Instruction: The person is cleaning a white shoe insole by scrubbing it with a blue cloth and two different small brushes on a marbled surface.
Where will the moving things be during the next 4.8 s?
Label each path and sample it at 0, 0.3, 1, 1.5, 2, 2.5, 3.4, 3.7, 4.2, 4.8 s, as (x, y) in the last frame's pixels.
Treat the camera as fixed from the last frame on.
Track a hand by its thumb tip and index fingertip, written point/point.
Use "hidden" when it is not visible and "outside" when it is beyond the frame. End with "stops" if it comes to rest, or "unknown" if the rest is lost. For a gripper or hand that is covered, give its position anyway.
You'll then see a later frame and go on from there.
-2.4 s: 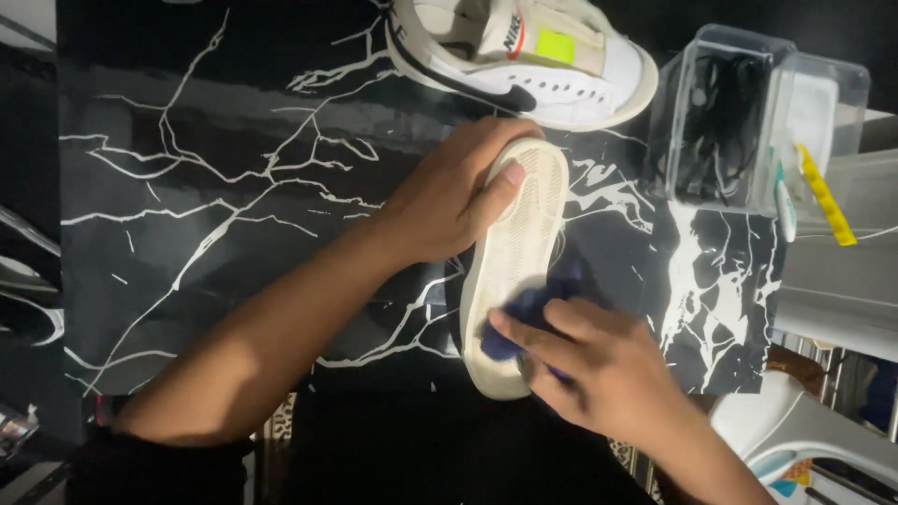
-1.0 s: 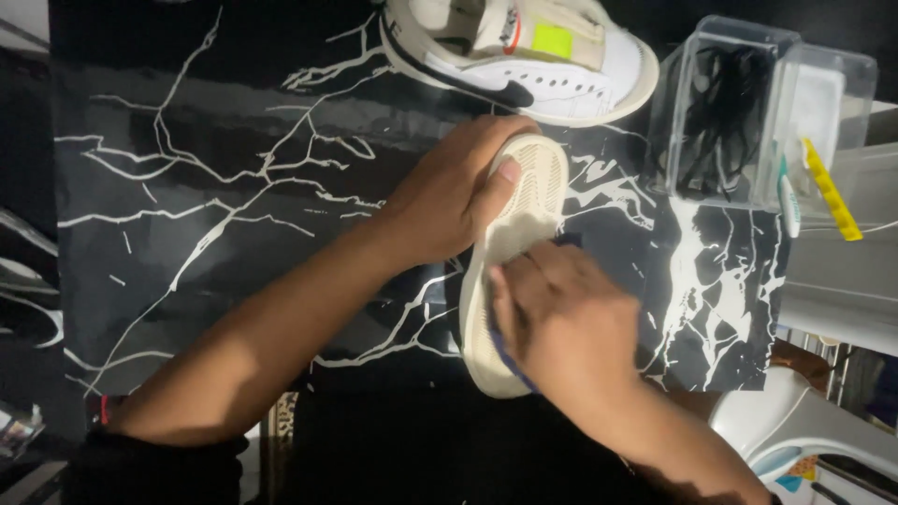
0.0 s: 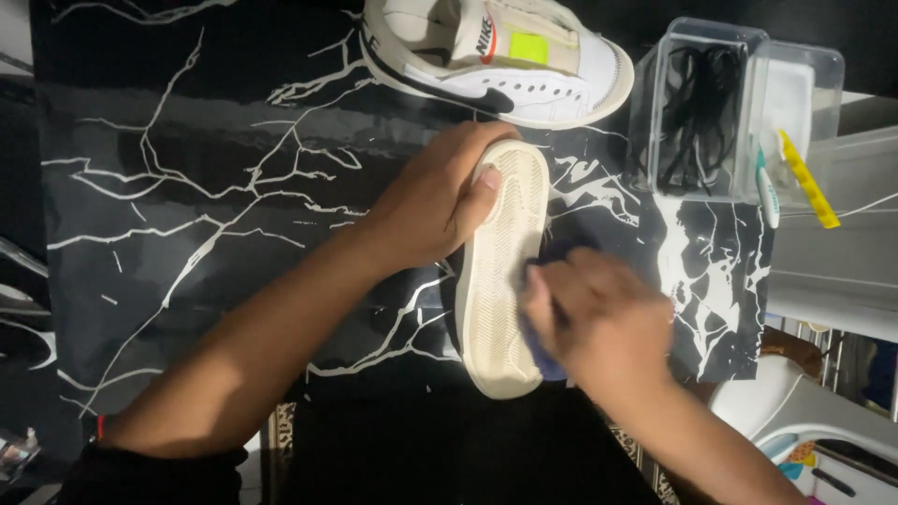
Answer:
dark blue cloth: (550, 316) (546, 289) (535, 319) (533, 313) (538, 261) (576, 276) (524, 302) (527, 263) (532, 284) (549, 248)
right hand: (533, 270)/(546, 303) (541, 228)/(542, 250) (498, 293)/(512, 322) (495, 290)/(521, 308) (510, 238)/(543, 223) (547, 266)/(573, 235) (503, 327)/(504, 308) (484, 267)/(489, 241) (498, 290)/(504, 261) (522, 214)/(541, 195)

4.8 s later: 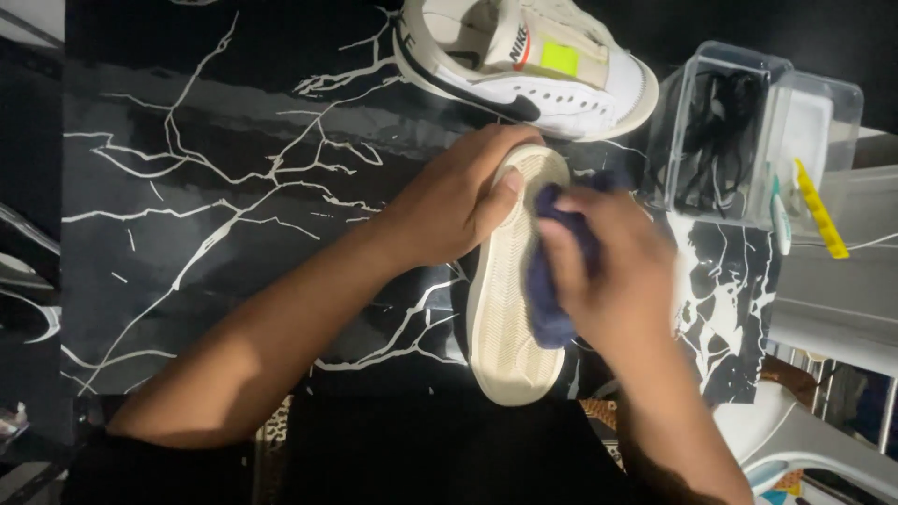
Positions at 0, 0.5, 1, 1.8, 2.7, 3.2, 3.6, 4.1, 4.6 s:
dark blue cloth: (564, 260) (555, 342) (555, 342) (570, 321) (546, 225) (567, 249) (570, 271) (544, 271) (541, 281)
right hand: (540, 224)/(559, 206) (540, 328)/(553, 305) (540, 326)/(556, 308) (554, 298)/(567, 282) (492, 241)/(512, 232) (535, 238)/(544, 227) (540, 276)/(547, 264) (496, 302)/(508, 293) (517, 329)/(508, 293)

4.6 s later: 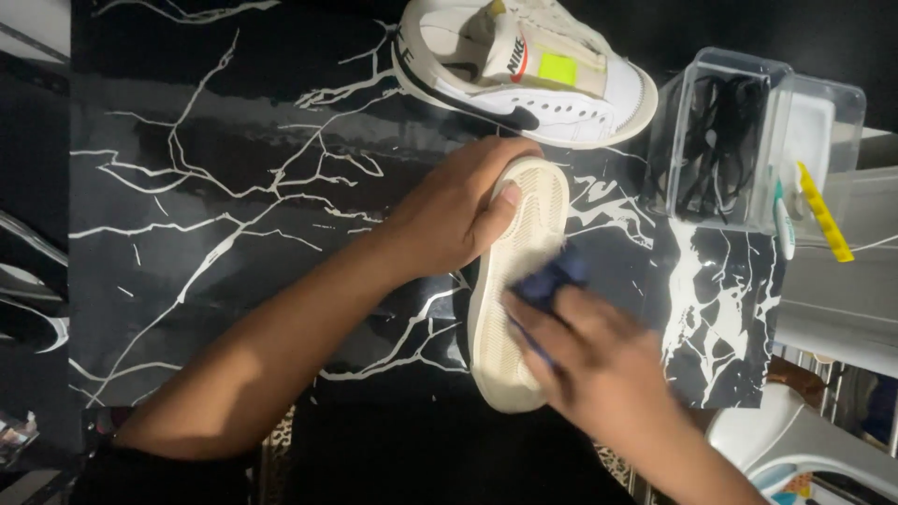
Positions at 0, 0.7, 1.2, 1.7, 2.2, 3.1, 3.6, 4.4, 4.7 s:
white sneaker with cream sole: (516, 281) (521, 279) (520, 283) (521, 282) (527, 271) stops
dark blue cloth: (544, 289) (562, 305) (544, 271) (553, 262) (713, 306) (733, 283) stops
white and teal toothbrush: (783, 213) (783, 213) (783, 213) (783, 213) (783, 213) (783, 213) (819, 210) (847, 209) (746, 150)
left hand: (515, 189)/(537, 153) (513, 185)/(536, 148) (519, 184)/(538, 150) (517, 187)/(539, 151) (510, 171)/(516, 118) (532, 206)/(536, 125) stops
right hand: (521, 338)/(512, 303) (534, 336)/(533, 309) (508, 301)/(526, 265) (514, 276)/(542, 248) (677, 309)/(739, 300) (775, 227)/(801, 211) (868, 271)/(860, 243) (861, 281)/(854, 271) (783, 196)/(779, 215)

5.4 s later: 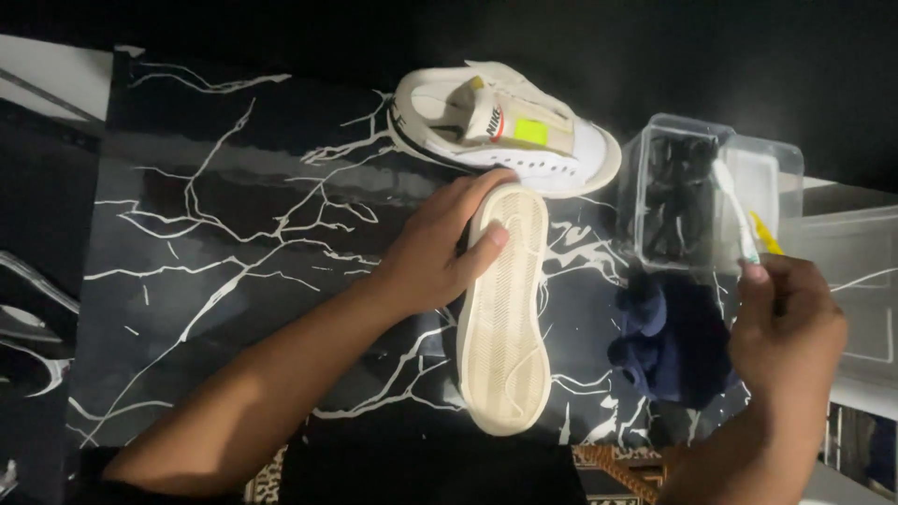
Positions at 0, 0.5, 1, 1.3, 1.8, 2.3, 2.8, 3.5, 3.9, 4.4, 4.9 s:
white and teal toothbrush: (737, 216) (723, 240) (564, 299) (569, 289) (533, 299) (534, 308) (561, 323) (544, 320) (526, 322) (550, 330) (561, 331)
right hand: (756, 271)/(756, 272) (745, 281)/(721, 299) (606, 313)/(602, 313) (610, 301)/(609, 295) (575, 312)/(566, 312) (577, 324)/(568, 320) (603, 341)/(593, 330) (583, 334)/(574, 338) (563, 343)/(558, 348) (592, 348)/(583, 342) (610, 349)/(597, 340)

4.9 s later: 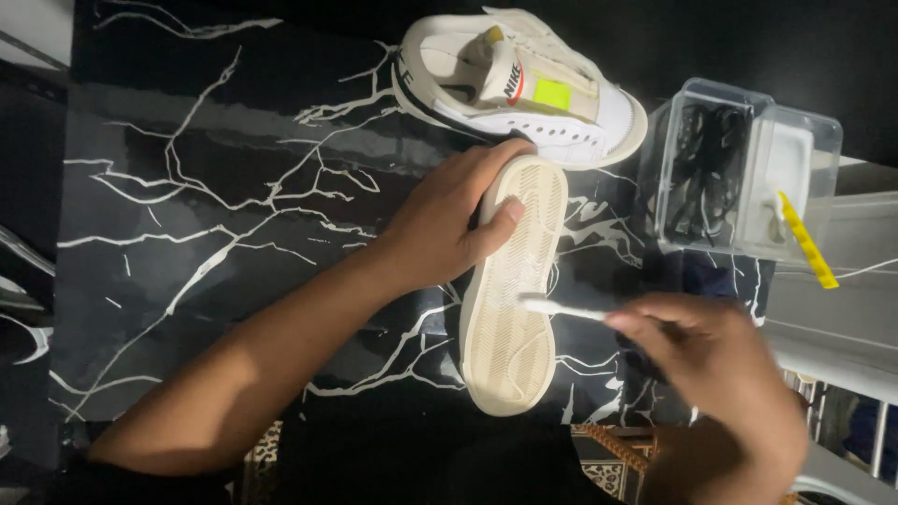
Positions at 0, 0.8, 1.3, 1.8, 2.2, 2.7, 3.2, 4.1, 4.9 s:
white and teal toothbrush: (571, 310) (532, 313) (780, 235) (758, 234) stops
small yellow brush: (807, 240) (807, 240) (807, 240) (815, 216) (846, 215) (836, 219) (837, 221) (754, 184) (786, 202)
right hand: (623, 331)/(609, 321) (569, 335)/(567, 328) (796, 265)/(786, 257) (800, 219)/(823, 231) (860, 248)/(851, 237) (850, 258)/(837, 245) (857, 257)/(841, 253) (775, 217)/(770, 206) (816, 235)/(777, 232)

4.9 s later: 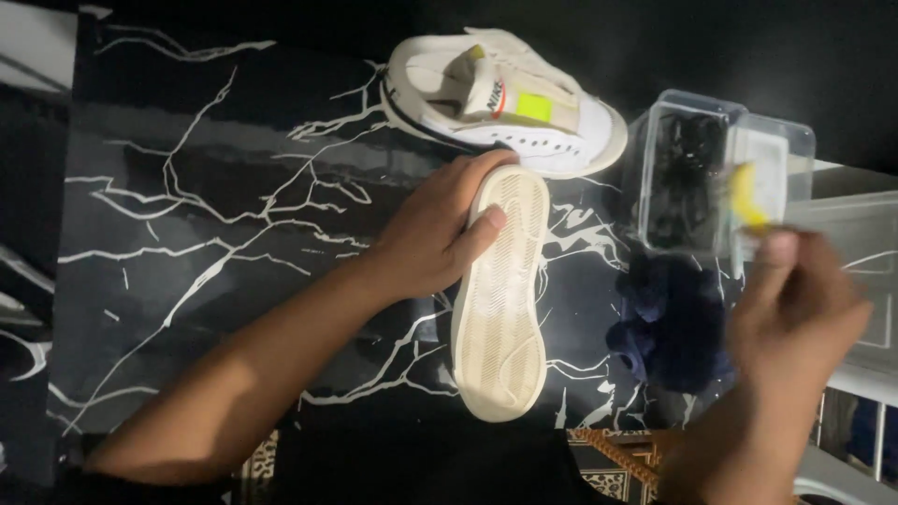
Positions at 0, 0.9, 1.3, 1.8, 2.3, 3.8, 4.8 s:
small yellow brush: (751, 208) (562, 293) (536, 293) (545, 308) (515, 314) (573, 311) (565, 289)
right hand: (784, 238)/(749, 236) (598, 311)/(583, 303) (576, 293)/(558, 296) (586, 321)/(571, 325) (559, 313)/(538, 326) (611, 326)/(600, 322) (591, 312)/(591, 303)

